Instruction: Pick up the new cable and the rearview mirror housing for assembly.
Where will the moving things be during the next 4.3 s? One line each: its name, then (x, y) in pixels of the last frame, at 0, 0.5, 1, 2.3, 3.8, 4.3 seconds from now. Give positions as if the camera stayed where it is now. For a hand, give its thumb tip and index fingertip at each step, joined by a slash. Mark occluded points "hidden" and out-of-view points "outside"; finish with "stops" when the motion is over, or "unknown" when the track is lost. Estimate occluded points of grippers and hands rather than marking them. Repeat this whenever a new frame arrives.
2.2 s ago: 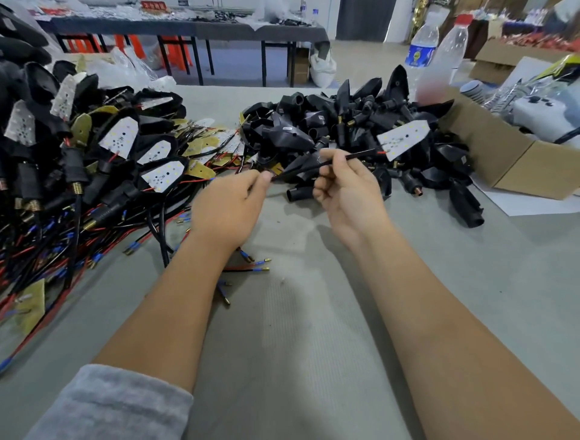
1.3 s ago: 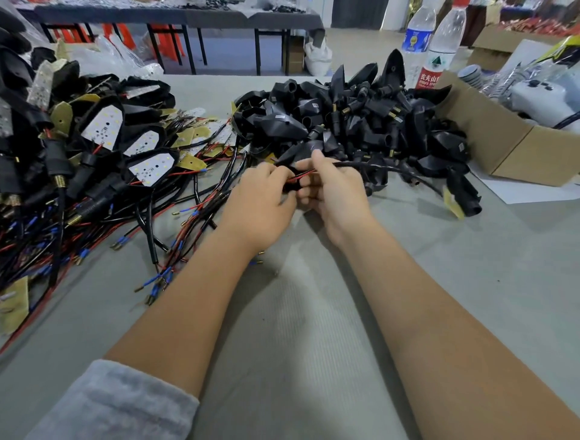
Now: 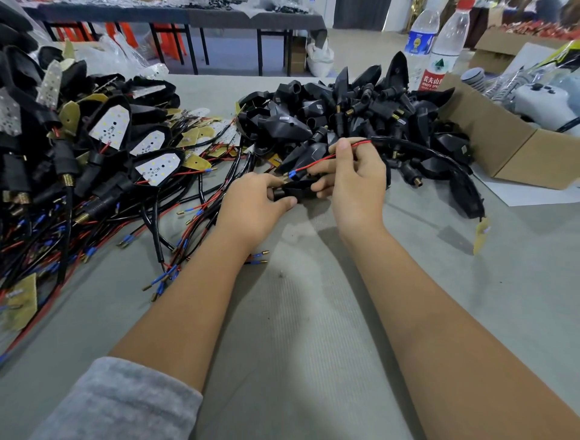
cable with white LED board: (412, 145) (416, 156) (407, 153) (379, 169) (304, 164) (296, 158)
black mirror housing: (299, 188) (298, 175) (290, 162) (291, 174) (290, 166) (270, 160)
left hand: (293, 196)/(284, 177) (286, 186)/(280, 174) (275, 179)/(267, 158) (271, 160)/(291, 151) (244, 154)/(262, 151) (224, 158)/(243, 158)
right hand: (344, 144)/(332, 153) (341, 146)/(333, 154) (329, 154)/(321, 157) (308, 156)/(298, 171) (328, 155)/(316, 179) (299, 169)/(305, 170)

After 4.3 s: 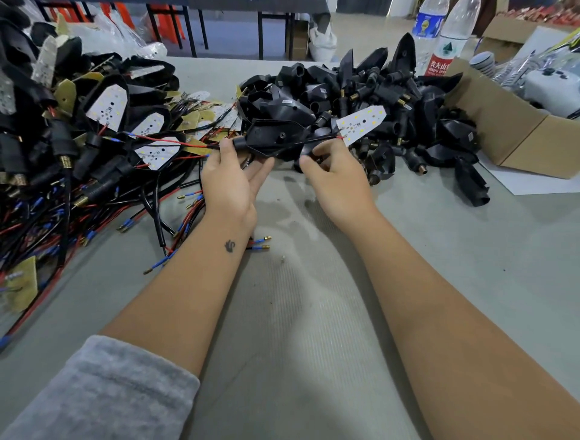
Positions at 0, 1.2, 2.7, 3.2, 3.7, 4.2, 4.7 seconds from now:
cable with white LED board: (299, 142) (233, 138) (333, 172) (317, 201) (315, 201) (246, 199) (262, 197)
black mirror housing: (275, 139) (290, 157) (320, 224) (315, 212) (314, 208) (312, 260) (335, 261)
left hand: (225, 141)/(245, 142) (261, 138)/(279, 141) (329, 212)/(335, 190) (329, 195)/(301, 138) (307, 163)/(308, 139) (220, 130)/(240, 129) (228, 141)/(236, 140)
right hand: (302, 153)/(309, 155) (312, 159)/(306, 165) (339, 145)/(329, 153) (315, 149)/(309, 165) (309, 150)/(314, 172) (255, 217)/(281, 233) (274, 228)/(286, 241)

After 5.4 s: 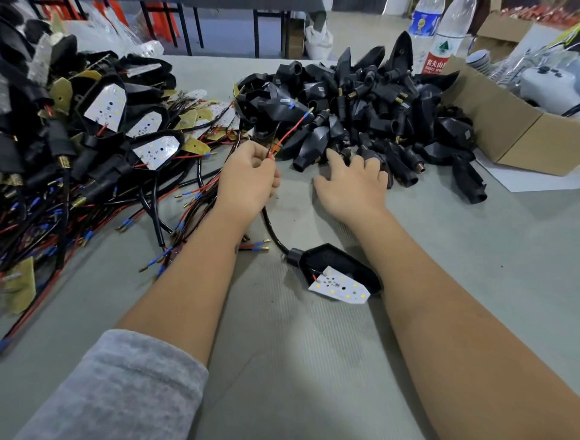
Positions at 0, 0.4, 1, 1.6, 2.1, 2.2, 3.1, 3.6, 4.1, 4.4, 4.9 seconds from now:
cable with white LED board: (269, 229) (262, 236) (261, 238) (262, 239) (260, 235) (260, 235) (265, 239) (281, 215) (305, 216) (310, 217) (312, 221)
black mirror housing: (339, 270) (337, 270) (336, 270) (337, 269) (337, 270) (338, 270) (338, 280) (338, 289) (346, 310) (347, 315) (350, 322)
black mounting stalk with brass thread: hidden (334, 171) (341, 150) (347, 141) (344, 145) (344, 145) (306, 159) (318, 157) (328, 156) (325, 156) (322, 157)
left hand: (262, 165)/(272, 158) (269, 151)/(275, 156) (292, 158)/(296, 163) (286, 154)/(291, 159) (284, 147)/(290, 151) (284, 147)/(290, 151) (277, 157)/(287, 147) (253, 132)/(264, 123) (264, 145)/(280, 134) (290, 154)/(296, 157) (284, 153)/(291, 157)
right hand: (321, 175)/(331, 156) (333, 171)/(345, 178) (344, 142)/(336, 147) (358, 129)/(352, 137) (345, 138)/(348, 136) (346, 136)/(348, 137) (326, 142)/(298, 149) (340, 144)/(315, 149) (350, 143)/(322, 146) (347, 142)/(321, 146) (344, 142)/(318, 147)

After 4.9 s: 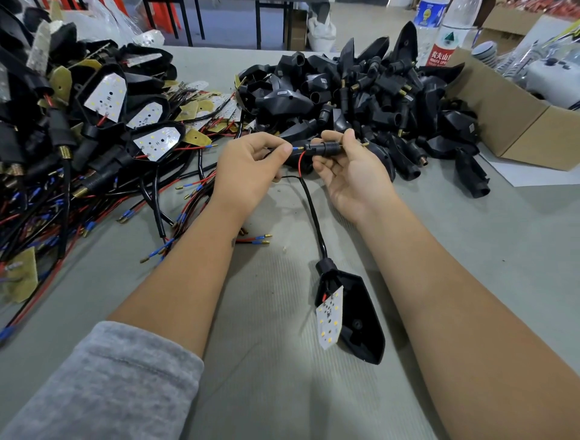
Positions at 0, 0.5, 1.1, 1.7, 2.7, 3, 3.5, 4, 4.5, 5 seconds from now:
cable with white LED board: (314, 213) (315, 214) (306, 217) (304, 217) (304, 214) (306, 214) (303, 214) (301, 220) (284, 216) (254, 225)
black mirror housing: (351, 314) (351, 314) (355, 310) (357, 307) (357, 308) (357, 311) (356, 311) (357, 308) (344, 290) (300, 281)
black mounting stalk with brass thread: (324, 149) (324, 148) (314, 149) (305, 150) (309, 147) (309, 147) (313, 145) (318, 141) (308, 138) (325, 140)
left hand: (286, 145)/(293, 148) (290, 152)/(296, 154) (286, 145)/(289, 149) (287, 143)/(295, 149) (280, 142)/(287, 141) (287, 143)/(290, 145) (285, 147)/(289, 147) (304, 153)/(302, 155) (288, 145)/(294, 152) (285, 150)/(297, 155)
right hand: (347, 134)/(321, 139) (346, 134)/(320, 138) (325, 134)/(311, 136) (311, 150)/(312, 137) (310, 150)/(316, 141) (310, 149)/(313, 143) (314, 140)/(318, 143) (320, 131)/(329, 139) (320, 130)/(310, 131) (353, 128)/(329, 124)

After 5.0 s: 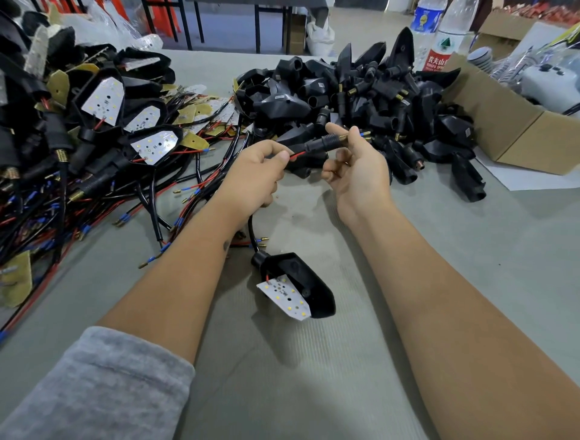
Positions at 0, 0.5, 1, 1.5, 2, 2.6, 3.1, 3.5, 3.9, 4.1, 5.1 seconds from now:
cable with white LED board: (251, 229) (252, 231) (251, 232) (259, 220) (248, 264) (274, 189) (276, 190) (330, 147) (331, 137) (333, 129) (371, 130)
black mirror housing: (297, 285) (296, 286) (297, 286) (275, 282) (261, 270) (254, 245) (256, 245) (265, 219) (269, 216) (266, 214) (284, 164)
black mounting stalk with brass thread: (322, 144) (307, 156) (305, 156) (308, 158) (305, 157) (304, 160) (302, 161) (301, 165) (300, 161) (299, 158) (332, 142)
left hand: (282, 154)/(294, 159) (277, 140)/(293, 154) (291, 149)/(297, 174) (296, 153)/(298, 182) (292, 151)/(296, 181) (292, 155)/(290, 186) (292, 155)/(294, 188) (294, 163)/(299, 191) (269, 137)/(284, 165) (251, 134)/(268, 156) (276, 152)/(281, 164)
right hand: (350, 132)/(326, 128) (354, 134)/(330, 141) (330, 135)/(317, 143) (370, 133)/(355, 138) (328, 140)/(322, 139) (359, 136)/(354, 133) (333, 132)/(317, 140) (359, 129)/(346, 132) (281, 168)/(285, 157) (282, 162)/(293, 156) (303, 152)/(349, 114)

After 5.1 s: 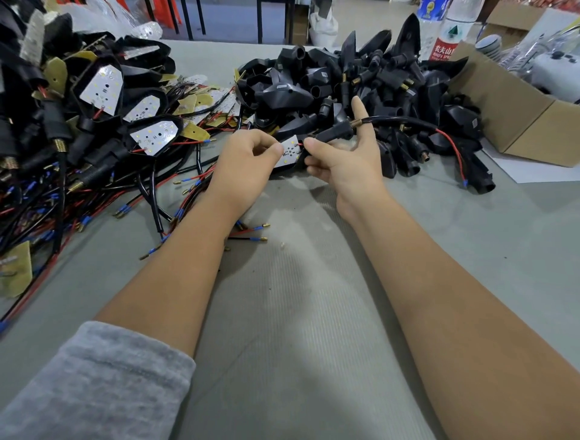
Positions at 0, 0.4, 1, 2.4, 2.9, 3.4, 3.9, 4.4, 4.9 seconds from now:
cable with white LED board: (376, 119) (375, 120) (368, 133) (320, 124) (100, 164) (46, 141) (8, 66) stops
black mirror housing: (286, 154) (275, 140) (252, 133) (218, 109) (83, 30) (65, 23) (19, 45) stops
black mounting stalk with brass thread: (335, 132) (337, 126) (318, 134) (274, 120) (70, 89) (41, 93) (9, 97) stops
second cable with white LED board: hidden hidden hidden hidden hidden hidden hidden (212, 107) (337, 113)
left hand: (278, 143)/(283, 155) (272, 127)/(265, 136) (257, 127)/(230, 113) (218, 122)/(212, 118) (90, 41)/(111, 63) (58, 20)/(39, 10) (197, 72)/(203, 83) (220, 127)/(217, 141) (330, 136)/(333, 135)
right hand: (305, 143)/(353, 104) (315, 127)/(335, 102) (351, 124)/(339, 137) (307, 124)/(296, 128) (99, 157)/(83, 141) (64, 135)/(47, 108) (261, 169)/(252, 172) (296, 173)/(288, 179) (349, 121)/(316, 135)

